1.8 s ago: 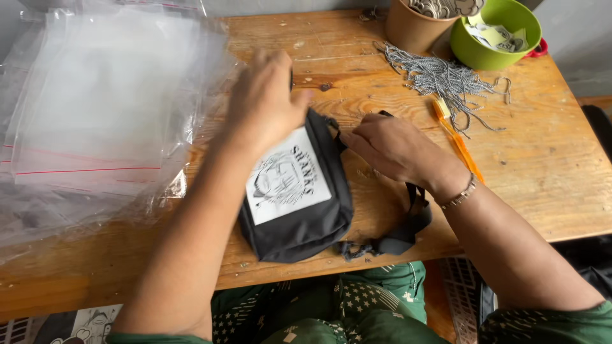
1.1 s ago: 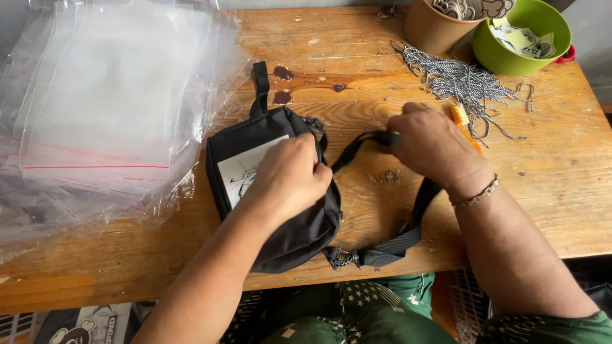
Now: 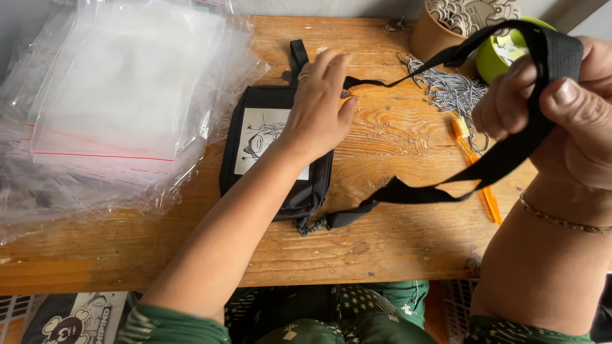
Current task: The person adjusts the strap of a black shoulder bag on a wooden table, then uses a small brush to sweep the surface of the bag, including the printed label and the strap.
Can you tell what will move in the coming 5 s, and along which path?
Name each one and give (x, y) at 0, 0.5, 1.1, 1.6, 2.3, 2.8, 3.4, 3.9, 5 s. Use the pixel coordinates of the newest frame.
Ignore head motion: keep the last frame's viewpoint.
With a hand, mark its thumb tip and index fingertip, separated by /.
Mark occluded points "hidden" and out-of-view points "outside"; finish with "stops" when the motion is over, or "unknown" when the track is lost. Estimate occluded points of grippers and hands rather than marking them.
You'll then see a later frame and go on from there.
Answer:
black shoulder bag with white label and strap: (276, 153) (278, 144) (296, 149) (295, 142) (307, 137) (318, 143) (343, 140) (330, 137) (330, 135)
left hand: (354, 102)/(349, 56) (312, 64)/(326, 46) (344, 61)/(347, 56) (328, 66)/(346, 61) (474, 131)/(455, 168) (421, 255)/(414, 240) (443, 179)/(457, 180) (383, 188)/(381, 187) (379, 168)/(388, 162)
right hand: (557, 88)/(523, 81) (469, 181)/(463, 149) (360, 74)/(365, 76) (423, 148)/(421, 154) (413, 59)/(413, 50) (464, 32)/(480, 31) (484, 141)/(464, 32) (439, 101)/(440, 81) (396, 155)/(392, 145)

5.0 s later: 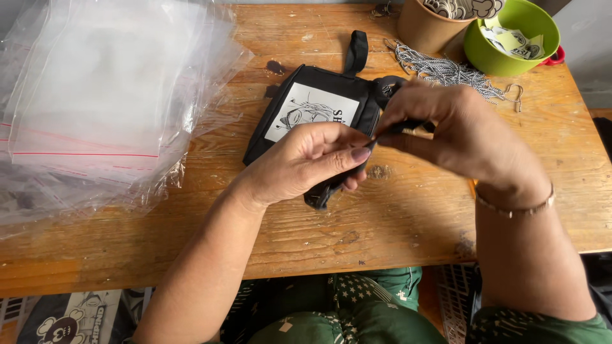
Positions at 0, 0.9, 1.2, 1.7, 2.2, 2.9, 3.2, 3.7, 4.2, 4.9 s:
black shoulder bag with white label and strap: (314, 126) (310, 126) (306, 123) (291, 123) (302, 125) (310, 144) (310, 146) (323, 139) (336, 137) (338, 132)
left hand: (363, 159)/(373, 152) (353, 152)/(355, 154) (352, 139)/(332, 164) (349, 195)/(336, 190) (210, 126)/(212, 161) (234, 107)/(214, 143) (269, 122)/(249, 155) (358, 157)/(355, 172) (333, 139)/(358, 155) (342, 142)/(346, 157)
right hand: (381, 145)/(376, 134) (415, 105)/(399, 61) (371, 150)/(370, 105) (495, 133)/(479, 154) (438, 101)/(427, 96) (553, 95)/(526, 114) (610, 41)/(585, 63) (345, 142)/(366, 171) (335, 101)/(380, 124) (490, 48)/(478, 63)

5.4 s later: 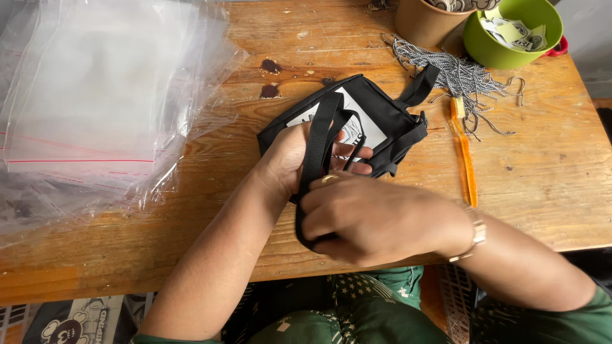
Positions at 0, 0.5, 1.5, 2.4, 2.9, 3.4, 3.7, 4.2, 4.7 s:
black shoulder bag with white label and strap: (339, 134) (345, 136) (341, 135) (339, 138) (310, 121) (291, 127) (276, 140) (278, 136) (281, 141)
left hand: (336, 126)/(339, 139) (315, 108)/(320, 127) (375, 163)/(375, 155) (350, 172)/(369, 147) (373, 162)/(375, 154) (356, 87)/(374, 113) (356, 92)/(394, 134) (336, 136)/(298, 110) (337, 139)/(310, 132)
right hand: (310, 249)/(336, 246) (333, 268)/(334, 260) (346, 244)/(335, 245) (397, 202)/(401, 156) (395, 107)/(386, 96) (336, 167)/(352, 113) (344, 153)/(357, 139) (354, 140)/(363, 139) (345, 114)/(352, 116)

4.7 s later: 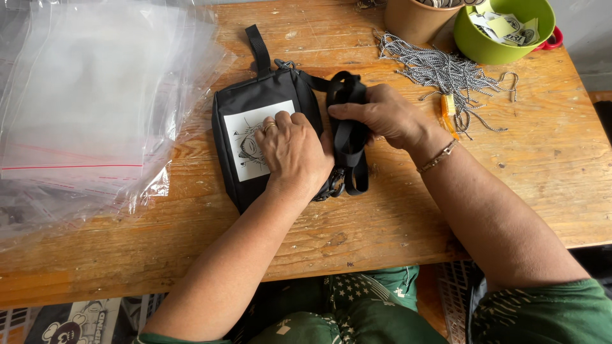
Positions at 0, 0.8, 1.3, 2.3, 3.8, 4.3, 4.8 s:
black shoulder bag with white label and strap: (270, 141) (273, 148) (282, 142) (286, 149) (294, 150) (291, 149) (285, 147)
left hand: (326, 139)/(299, 132) (304, 132)/(298, 142) (319, 139)/(307, 144) (329, 139)/(314, 145) (331, 130)/(322, 90) (328, 125)/(317, 88) (321, 123)/(314, 90)
right hand: (333, 113)/(341, 115) (315, 117)/(319, 104) (320, 137)/(310, 127) (324, 134)/(318, 131) (365, 105)/(370, 115) (330, 139)/(326, 138) (324, 163)/(324, 155)

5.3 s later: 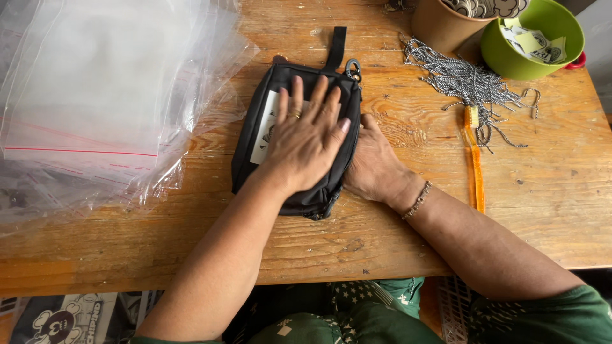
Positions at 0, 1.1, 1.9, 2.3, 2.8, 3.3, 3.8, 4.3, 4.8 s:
black shoulder bag with white label and strap: (298, 140) (300, 130) (303, 133) (304, 125) (318, 119) (331, 126) (316, 115) (316, 106) (299, 104)
left hand: (349, 123)/(337, 92) (349, 118)/(333, 90) (321, 124)/(309, 89) (320, 112)/(298, 81) (310, 96)/(295, 71) (365, 138)/(340, 99) (359, 182)/(348, 98) (350, 168)/(347, 84) (344, 126)/(318, 121)
right hand: (333, 162)/(340, 163) (315, 178)/(313, 169) (334, 135)/(333, 99) (303, 185)/(324, 126) (327, 156)/(341, 128) (373, 102)/(378, 105) (376, 103)/(365, 107) (356, 144)/(348, 126) (328, 162)/(314, 160)

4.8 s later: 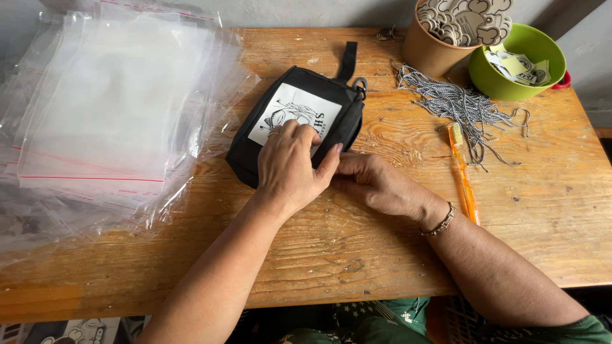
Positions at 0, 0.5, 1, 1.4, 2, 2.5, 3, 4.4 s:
black shoulder bag with white label and strap: (296, 130) (304, 139) (309, 153) (294, 162) (295, 166) (284, 173) (287, 181) (279, 179)
left hand: (340, 149)/(316, 145) (329, 139)/(321, 151) (339, 170)/(327, 172) (341, 153)/(344, 141) (334, 158)/(360, 128) (369, 153)/(336, 134) (358, 160)/(338, 144) (340, 168)/(330, 142)
right hand: (326, 185)/(312, 183) (372, 116)/(380, 112) (365, 120)/(371, 122) (364, 128)/(362, 125) (383, 113)/(370, 128) (361, 134)/(354, 150) (366, 132)/(364, 161) (345, 147)/(342, 143)

